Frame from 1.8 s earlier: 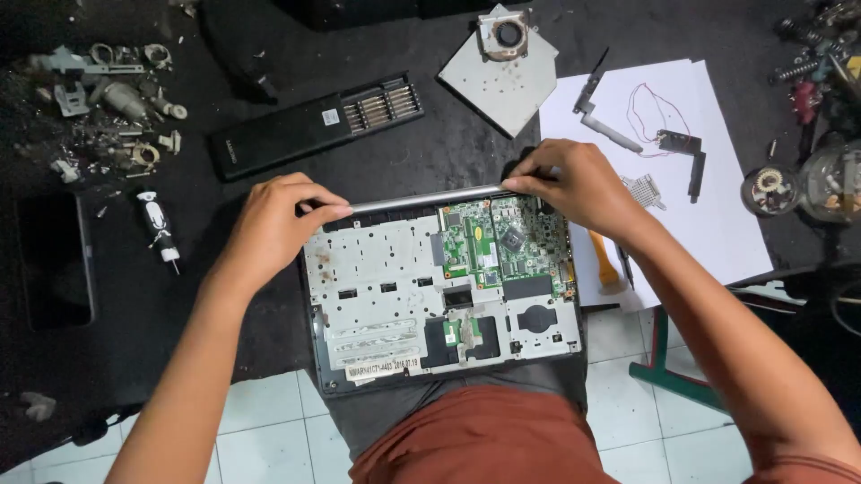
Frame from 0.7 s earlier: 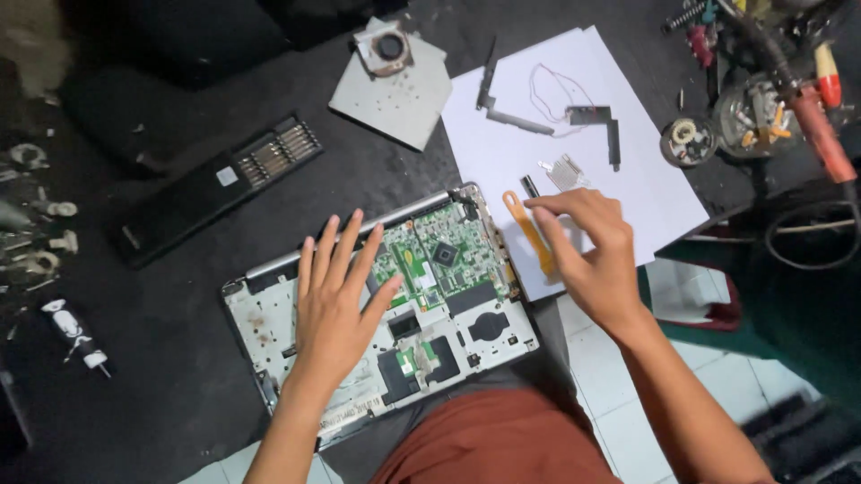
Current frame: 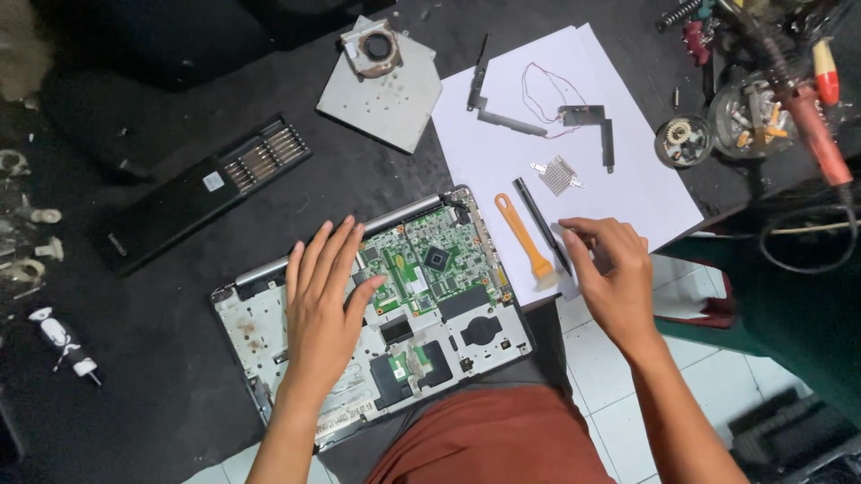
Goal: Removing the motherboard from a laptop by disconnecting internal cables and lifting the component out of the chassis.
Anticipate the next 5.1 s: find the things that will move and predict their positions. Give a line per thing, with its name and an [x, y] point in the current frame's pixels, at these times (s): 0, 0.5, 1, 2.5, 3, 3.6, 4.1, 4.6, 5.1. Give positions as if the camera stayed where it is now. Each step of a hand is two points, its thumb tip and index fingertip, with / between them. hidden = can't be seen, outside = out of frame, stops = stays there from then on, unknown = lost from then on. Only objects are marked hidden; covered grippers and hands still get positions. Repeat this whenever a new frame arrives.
long thin black cable: hidden hidden hidden [161, 353] [251, 386] [321, 371] [330, 387] [325, 372] [330, 368]
left hand: [382, 276]/[361, 226] [386, 278]/[361, 229] [326, 356]/[316, 299] [98, 451]/[96, 444] [331, 475]/[339, 450] [391, 422]/[400, 416] [381, 410]/[398, 399] [358, 382]/[366, 377] [365, 379]/[365, 379]
right hand: [568, 233]/[562, 223] [462, 359]/[462, 275] [419, 359]/[407, 285] [463, 349]/[455, 301] [429, 447]/[429, 470] [420, 404]/[413, 407] [465, 317]/[456, 307] [446, 323]/[442, 314] [445, 317]/[438, 308]

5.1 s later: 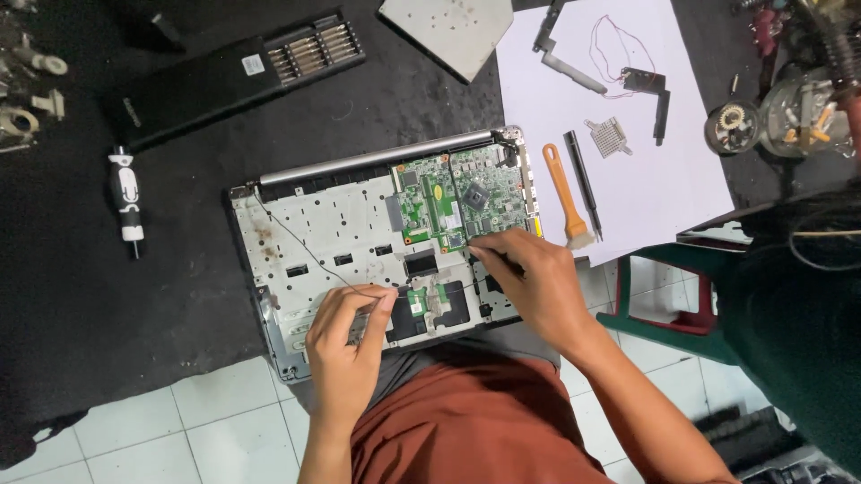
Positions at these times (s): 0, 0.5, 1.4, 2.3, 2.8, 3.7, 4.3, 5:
right hand: [477, 254]/[471, 244] [475, 253]/[471, 247] [474, 253]/[472, 244] [474, 254]/[471, 253] [473, 251]/[473, 256] [468, 249]/[470, 252] [468, 247]/[470, 250] [478, 251]/[491, 264]

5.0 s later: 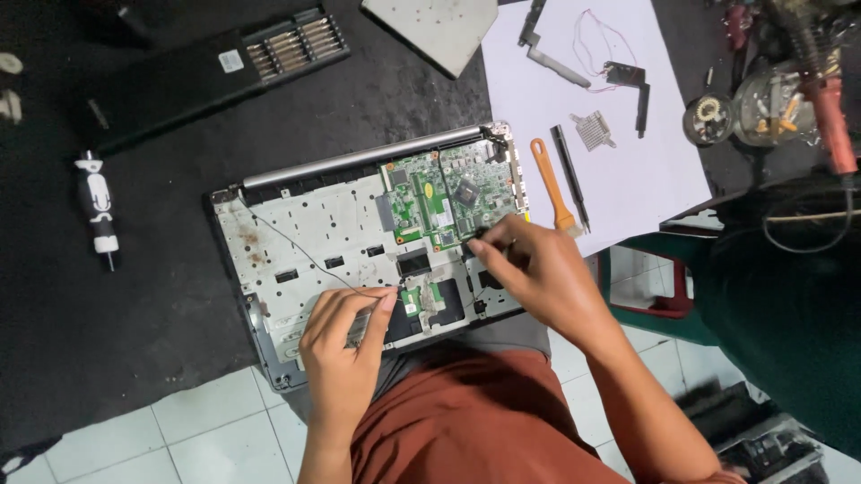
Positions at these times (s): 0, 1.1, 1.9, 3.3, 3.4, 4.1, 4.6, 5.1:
small silver heatsink plate: [593, 130] [593, 130] [593, 130] [593, 130] [595, 131] [610, 138] [484, 188] [466, 186]
long thin black cable: [350, 285] [376, 221] [372, 224] [405, 194] stops
left hand: [392, 300]/[392, 298] [394, 299]/[395, 288] [388, 295]/[392, 287] [381, 295]/[387, 289] [380, 294]/[386, 288] [400, 298]/[408, 282] [503, 256]/[474, 274] [477, 235]/[463, 205]
right hand: [474, 248]/[487, 261] [468, 235]/[463, 229] [485, 225]/[507, 225] [492, 190]/[469, 162] [585, 136]/[566, 108] [611, 130]/[627, 131] [486, 179]/[486, 171] [470, 184]/[475, 172]

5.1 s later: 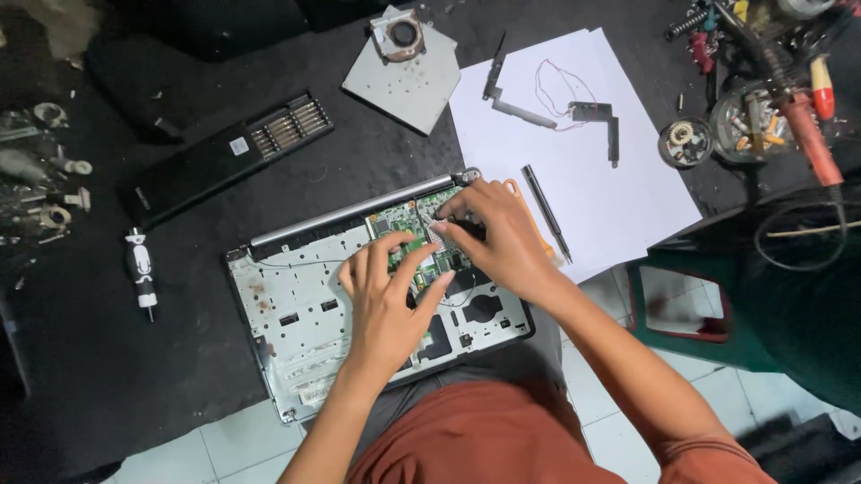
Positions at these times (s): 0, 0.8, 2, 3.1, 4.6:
left hand: [449, 275]/[435, 248] [442, 269]/[434, 247] [442, 271]/[434, 246] [441, 271]/[435, 245] [431, 265]/[435, 249]
right hand: [438, 229]/[443, 218] [449, 225]/[449, 216] [452, 226]/[448, 216] [453, 224]/[448, 215] [483, 201]/[483, 196]

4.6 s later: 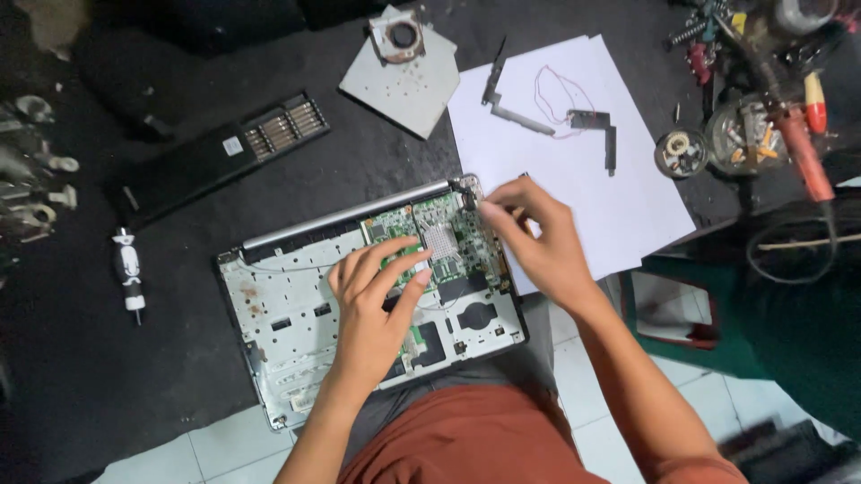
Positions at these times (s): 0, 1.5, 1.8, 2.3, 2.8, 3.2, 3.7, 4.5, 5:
black precision screwdriver: hidden [597, 206] [603, 274] [567, 456] [550, 447] [551, 462] [623, 323] [507, 246] [494, 251]
left hand: [427, 272]/[431, 255] [362, 92]/[354, 97] [387, 296]/[392, 293] [424, 397]/[428, 394] [418, 411]/[426, 404] [433, 385]/[444, 383] [461, 341]/[458, 310] [450, 315]/[443, 242] unknown
right hand: [480, 208]/[480, 203] [605, 219]/[586, 217] [593, 297]/[672, 219] [506, 463]/[480, 417] [492, 443]/[465, 412] [494, 450]/[494, 410] [576, 303]/[699, 345] [488, 255]/[532, 243] [479, 258]/[514, 247]

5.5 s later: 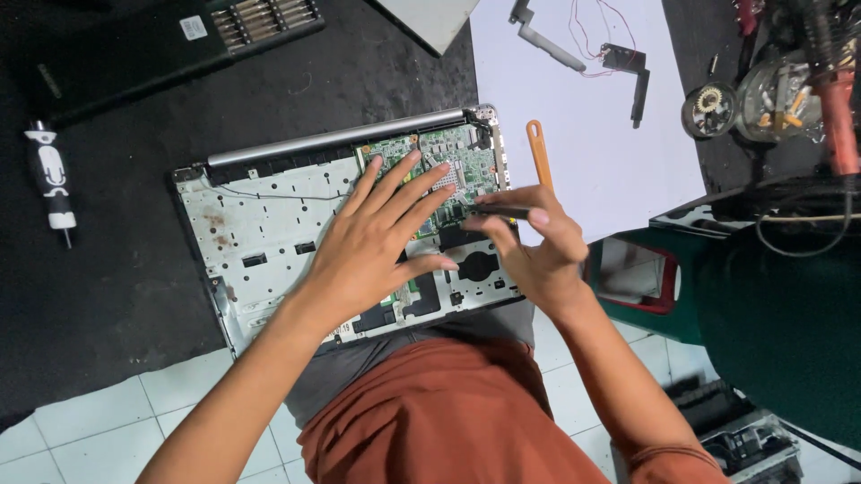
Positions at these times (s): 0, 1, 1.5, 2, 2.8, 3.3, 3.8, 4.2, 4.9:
black precision screwdriver: [503, 211] [507, 205] [506, 203] [500, 208] [507, 206] [593, 116] outside outside [729, 282]
left hand: [458, 269]/[455, 182] [457, 267]/[451, 191] [457, 265]/[454, 185] [457, 267]/[454, 183] [457, 264]/[456, 180] [459, 259]/[455, 189] [431, 258]/[443, 190] [426, 218]/[439, 187] [521, 302]/[528, 276]
right hand: [474, 221]/[534, 218] [483, 223]/[539, 213] [490, 232]/[537, 210] [480, 223]/[535, 212] [493, 210]/[542, 218] [532, 136]/[652, 116] outside outside [628, 276]/outside

